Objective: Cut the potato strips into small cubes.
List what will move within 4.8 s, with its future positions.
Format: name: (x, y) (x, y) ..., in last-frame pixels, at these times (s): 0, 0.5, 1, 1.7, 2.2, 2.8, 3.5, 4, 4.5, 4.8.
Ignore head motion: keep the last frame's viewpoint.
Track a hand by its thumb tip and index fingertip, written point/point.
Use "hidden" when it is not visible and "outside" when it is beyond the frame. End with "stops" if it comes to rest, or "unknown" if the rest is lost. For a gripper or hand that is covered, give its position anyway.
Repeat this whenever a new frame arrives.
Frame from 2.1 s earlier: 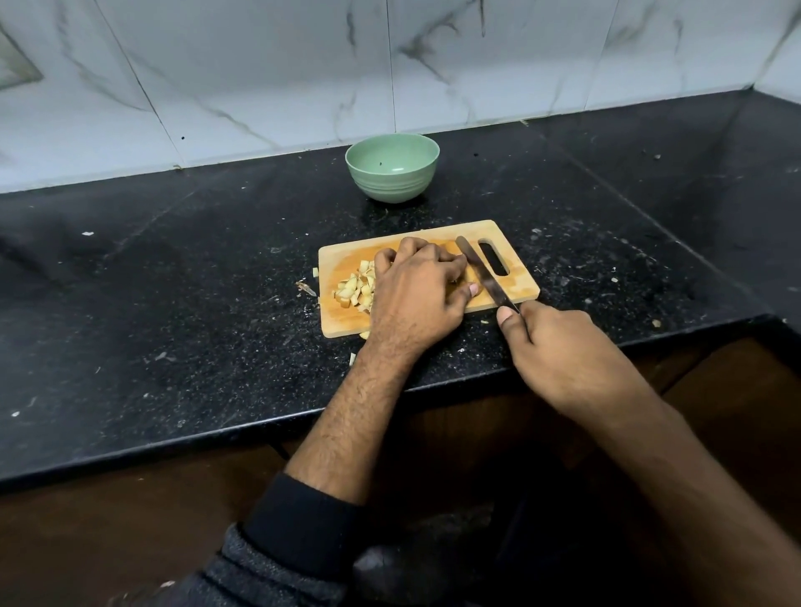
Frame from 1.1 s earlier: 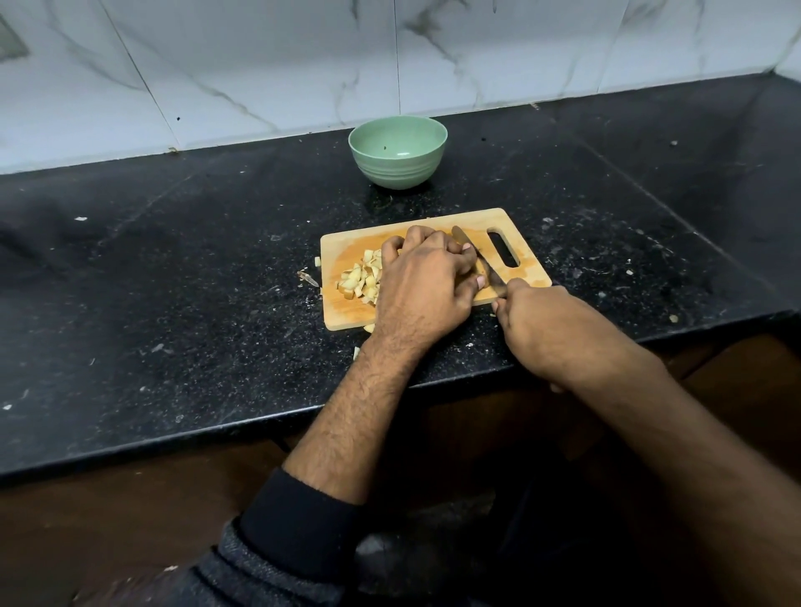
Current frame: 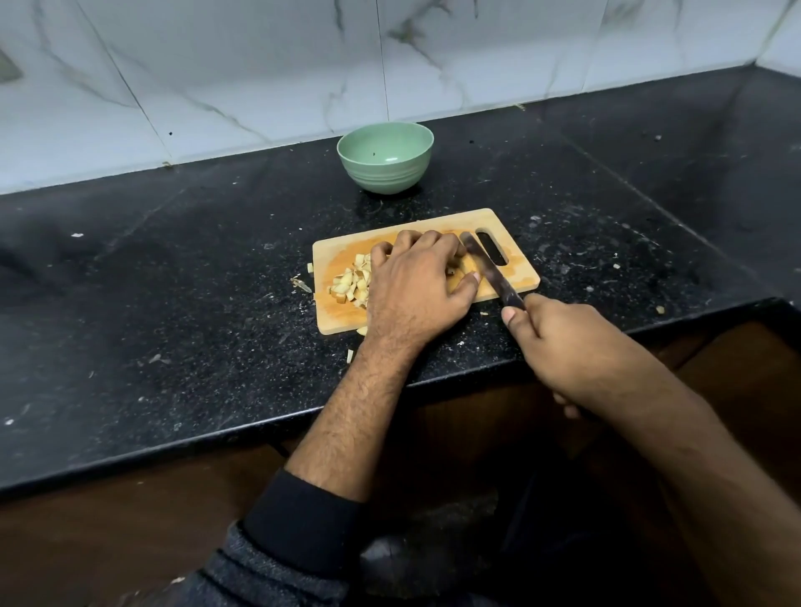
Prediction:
kitchen knife with black handle: (507, 294) (499, 287) (504, 298) (519, 297) (508, 287) (501, 287) (535, 325) (516, 290) (528, 304) (541, 297)
left hand: (475, 271)/(456, 257) (475, 271)/(458, 255) (476, 271)/(458, 257) (482, 272)/(461, 252) (483, 269)/(463, 247) (474, 266)/(462, 249) (478, 269)/(461, 255) (476, 270)/(461, 250) (480, 266)/(459, 240) (481, 265)/(448, 253)
right hand: (502, 302)/(519, 333) (491, 295)/(510, 317) (501, 304)/(515, 322) (517, 305)/(535, 340) (505, 293)/(513, 320) (490, 291)/(500, 311) (529, 330)/(544, 358) (511, 295)/(521, 321) (520, 310)/(538, 339) (531, 303)/(549, 330)

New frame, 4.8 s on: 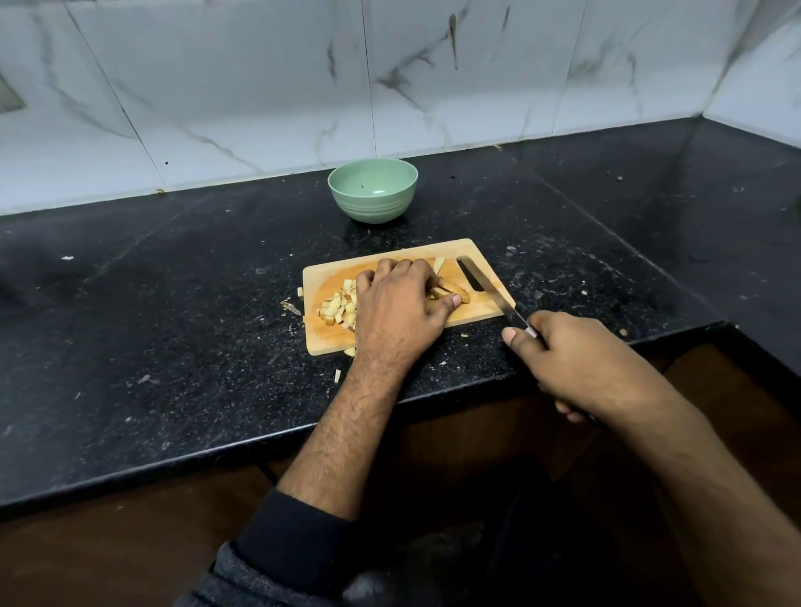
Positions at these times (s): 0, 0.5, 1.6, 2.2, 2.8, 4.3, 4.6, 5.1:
kitchen knife with black handle: (516, 319) (436, 231) (462, 272) (471, 270) (487, 263) (481, 299) (475, 321) (468, 315)
bunch of potato strips: (444, 288) (441, 288) (450, 285) (459, 287) (453, 288) (432, 291) (429, 290) (425, 291)
left hand: (461, 290)/(431, 279) (464, 291)/(426, 266) (445, 284)/(443, 266) (461, 297)/(452, 280) (467, 303)/(452, 270) (444, 296)/(425, 255) stops
right hand: (506, 325)/(523, 349) (451, 256)/(435, 250) (447, 294)/(467, 273) (471, 300)/(473, 272) (483, 291)/(484, 262) (471, 315)/(472, 303) (478, 338)/(475, 336) (462, 322)/(469, 335)

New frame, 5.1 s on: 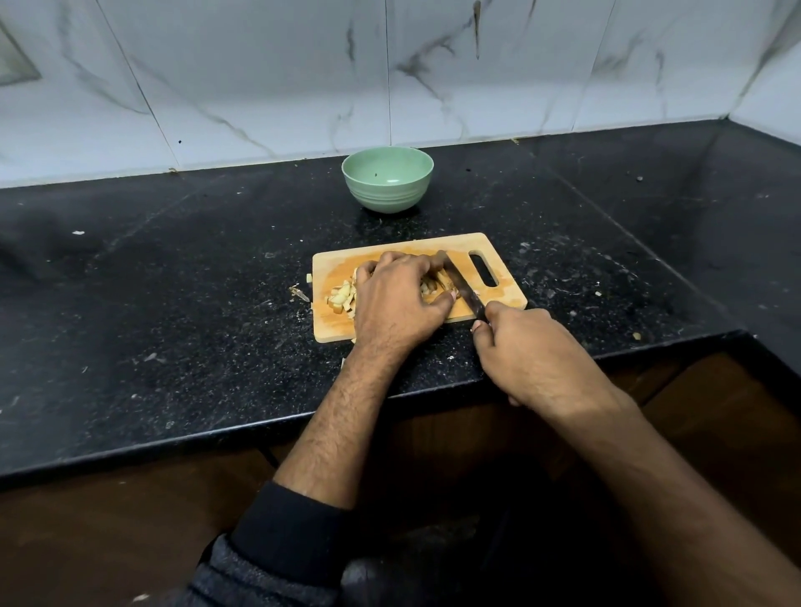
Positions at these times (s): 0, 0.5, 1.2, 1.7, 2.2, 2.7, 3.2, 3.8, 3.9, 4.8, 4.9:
kitchen knife with black handle: (479, 310) (470, 294) (473, 303) (475, 309) (503, 343) (509, 323) (497, 336) (489, 313) (482, 315) (494, 316) (489, 318)
right hand: (473, 317)/(479, 331) (476, 313)/(473, 300) unknown

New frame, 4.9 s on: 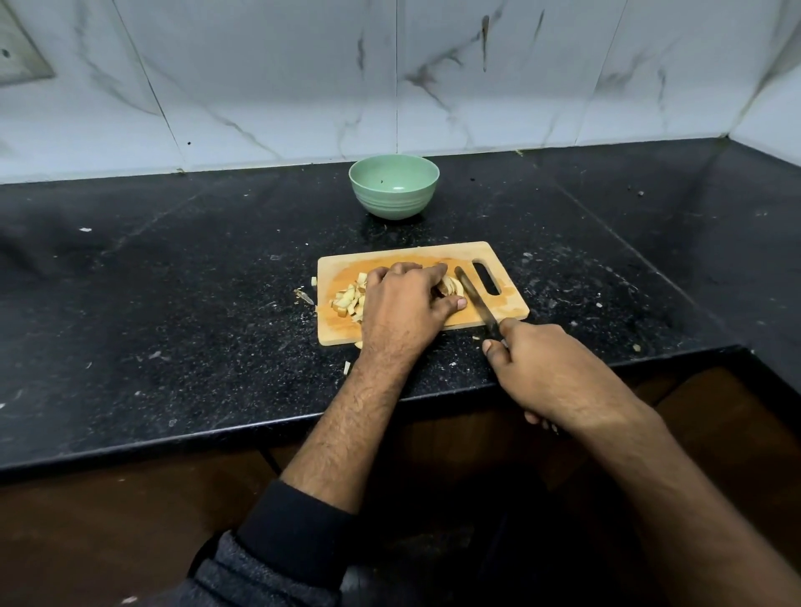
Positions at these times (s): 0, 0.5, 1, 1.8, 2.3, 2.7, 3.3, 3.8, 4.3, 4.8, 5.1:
kitchen knife with black handle: (492, 325) (499, 324) (507, 319) (508, 323) (509, 323) (509, 323) (510, 324) (513, 326) (522, 336) (507, 340) (513, 334)
left hand: (465, 293)/(442, 255) (469, 290)/(437, 273) (474, 287)/(425, 278) (469, 285)/(453, 273) (465, 287)/(460, 261) (467, 284)/(458, 270) (470, 289)/(466, 269) (475, 287)/(462, 268) (473, 287)/(465, 270) (468, 288)/(466, 273) (476, 283)/(459, 252)
right hand: (484, 334)/(496, 350) (494, 333)/(504, 349) (502, 328)/(503, 341) (497, 328)/(500, 341) (495, 328)/(498, 341) (496, 329)/(500, 343) (496, 330)/(501, 344) (500, 327)/(523, 356) (512, 341)/(525, 354) (500, 347)/(520, 370) (504, 341)/(527, 367)

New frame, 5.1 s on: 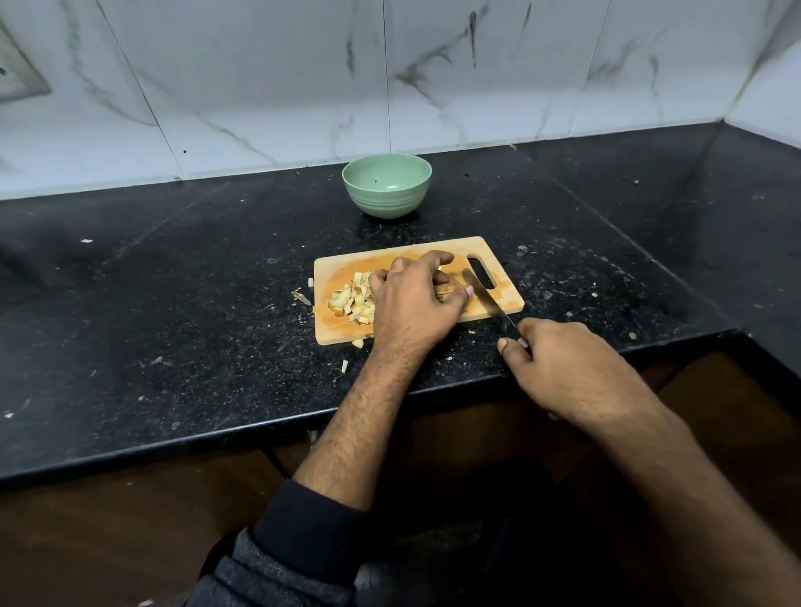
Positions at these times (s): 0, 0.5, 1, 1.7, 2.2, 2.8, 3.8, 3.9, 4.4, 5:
kitchen knife with black handle: (507, 327) (507, 327) (509, 328) (506, 315) (506, 319) (495, 303) (503, 316) (496, 315) (479, 310) (516, 347)
left hand: (469, 277)/(452, 248) (456, 276)/(451, 268) (467, 285)/(451, 271) (463, 287)/(450, 265) (457, 285)/(447, 276) (462, 284)/(453, 275) (457, 289)/(440, 270) (458, 290)/(444, 275) (457, 289)/(446, 280) (456, 290)/(441, 271)
right hand: (498, 334)/(522, 358) (496, 335)/(516, 354) (505, 335)/(515, 352) (509, 317)/(513, 324) (507, 322)/(511, 325) (503, 307)/(501, 311) (507, 326)/(508, 337) (501, 322)/(506, 336) (486, 325)/(482, 322) (513, 354)/(526, 371)

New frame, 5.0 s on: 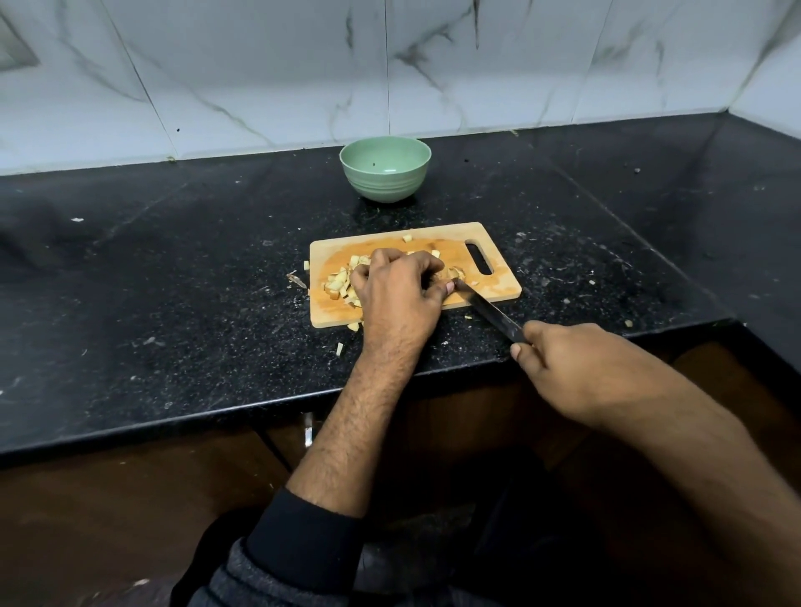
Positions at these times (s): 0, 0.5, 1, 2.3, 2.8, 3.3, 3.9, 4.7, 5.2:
kitchen knife with black handle: (512, 332) (479, 303) (479, 322) hidden hidden (471, 333) (482, 321) (508, 306) (501, 311)
bunch of potato strips: (439, 277) (433, 280) (429, 280) (425, 279) (424, 285) (428, 285) (426, 278) (436, 273) (436, 273)
left hand: (454, 274)/(438, 255) (440, 276)/(433, 266) (438, 275)/(434, 267) (431, 278)/(427, 268) (429, 276)/(429, 267) (431, 277)/(430, 268) (416, 263)/(424, 252) (456, 310)/(444, 292) (452, 306)/(453, 294)
right hand: (509, 339)/(522, 355) (480, 314)/(489, 324) (485, 334)/(485, 337) unknown

